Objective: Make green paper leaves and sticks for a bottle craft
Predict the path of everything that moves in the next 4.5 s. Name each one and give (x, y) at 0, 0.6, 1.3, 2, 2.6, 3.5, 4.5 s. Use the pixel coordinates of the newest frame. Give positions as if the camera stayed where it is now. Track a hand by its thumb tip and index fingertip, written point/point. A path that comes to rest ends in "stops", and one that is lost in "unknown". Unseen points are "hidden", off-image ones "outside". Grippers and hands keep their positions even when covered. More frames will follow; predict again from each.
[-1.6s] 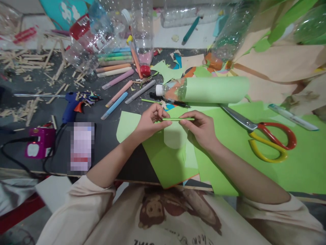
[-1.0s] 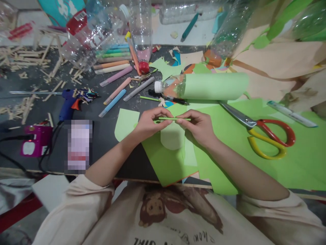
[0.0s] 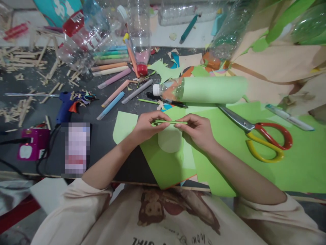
pale green paper leaf with stick attached: (170, 137) (170, 135) (170, 136) (171, 137) (174, 136) (175, 131) (174, 141)
left hand: (174, 123)/(169, 123) (174, 122)/(168, 120) (174, 121)/(167, 122) (174, 122)/(169, 122) (172, 121)/(166, 121) (151, 102)/(151, 116) (153, 102)/(155, 100)
right hand: (172, 125)/(177, 126) (175, 123)/(177, 122) (173, 124)/(173, 123) (173, 124)/(173, 122) (176, 121)/(175, 122) (178, 118)/(179, 117) (172, 124)/(171, 127)

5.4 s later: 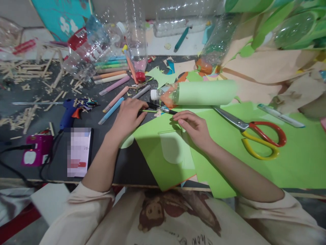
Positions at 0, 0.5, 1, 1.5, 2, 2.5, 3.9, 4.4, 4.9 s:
pale green paper leaf: (127, 142) (127, 142) (127, 142) (127, 142) (125, 132) (119, 127) (210, 104) stops
thin green paper stick: (150, 110) (153, 100) (166, 121) (173, 125) (175, 121) stops
blue hot glue gun: (70, 110) (70, 110) (70, 110) (70, 110) (70, 110) (70, 110) (70, 110) (71, 108) (102, 106)
plastic bottle wrapped in green paper: (196, 93) (198, 75) stops
left hand: (147, 113)/(147, 111) (144, 108)/(147, 109) (162, 123)/(164, 123) (165, 127)/(167, 124) (129, 124)/(128, 121) (123, 131)/(117, 125) (95, 93)/(107, 105) (90, 119)/(72, 117) unknown
right hand: (177, 120)/(172, 122) (179, 120)/(170, 117) (175, 126)/(165, 124) (180, 121)/(177, 122) (182, 119)/(172, 122) (187, 114)/(181, 116) (206, 100)/(188, 123) (205, 102)/(188, 125) (200, 103)/(188, 124)

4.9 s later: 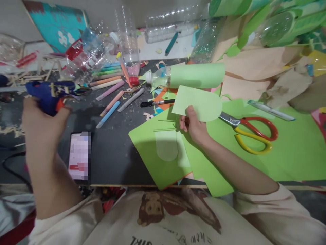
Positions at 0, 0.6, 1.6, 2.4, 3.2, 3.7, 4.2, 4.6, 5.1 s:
pale green paper leaf: (197, 104) (192, 104) (187, 107) (188, 106) (186, 108) (184, 110) (183, 110) stops
blue hot glue gun: (98, 111) (135, 107) (135, 108) (135, 108) (132, 107) (131, 105) (128, 104) (126, 103) (124, 102)
right hand: (189, 102)/(182, 124) (180, 108)/(187, 129) (178, 110)/(186, 130) (178, 111)/(185, 130) (176, 112)/(185, 133) (175, 113)/(185, 135) (174, 115)/(185, 135) (173, 115)/(185, 135) (172, 117)/(184, 135)

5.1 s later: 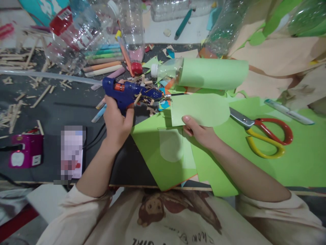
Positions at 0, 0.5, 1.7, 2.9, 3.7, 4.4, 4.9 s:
pale green paper leaf: (200, 110) (199, 111) (226, 98) (202, 110) (198, 111) stops
thin green paper stick: (173, 122) (173, 122) (173, 122) (169, 107) (169, 110) stops
blue hot glue gun: (125, 93) (123, 92) (58, 102) stops
left hand: (133, 105)/(121, 85) (134, 104)/(119, 91) (86, 98)/(82, 95) (172, 112)/(167, 108) (172, 116)/(167, 109) stops
right hand: (182, 114)/(192, 135) (183, 116)/(192, 136) (207, 99)/(202, 122) (184, 114)/(183, 134) (182, 115)/(184, 137) stops

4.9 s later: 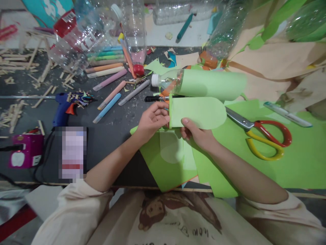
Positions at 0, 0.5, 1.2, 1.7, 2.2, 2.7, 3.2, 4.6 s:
pale green paper leaf: (198, 113) (198, 113) (196, 114) (196, 115) (192, 110) (171, 119) (168, 137) (173, 135)
thin green paper stick: (171, 112) (171, 112) (168, 114) (169, 115) (165, 112) (161, 104) (169, 123) (175, 119)
left hand: (173, 118)/(167, 110) (175, 118)/(168, 111) (174, 116)/(167, 119) (175, 116)/(167, 118) (171, 112)/(162, 117) (161, 105)/(154, 111) (176, 126)/(169, 117) (176, 121)/(172, 121)
right hand: (182, 116)/(184, 139) (182, 116)/(184, 139) (180, 120)/(186, 140) (181, 120)/(185, 140) (196, 123)/(183, 131) (170, 136)/(172, 131) (178, 126)/(176, 116) (176, 120)/(177, 121)

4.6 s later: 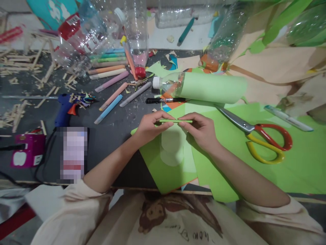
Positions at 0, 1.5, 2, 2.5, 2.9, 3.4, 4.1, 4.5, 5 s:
left hand: (177, 123)/(172, 123) (178, 126)/(161, 120) (177, 125)/(168, 124) (177, 126)/(171, 122) (174, 123)/(171, 123) (175, 126)/(175, 125) (176, 121)/(166, 121) (174, 119)/(157, 114) (158, 102)/(154, 109)

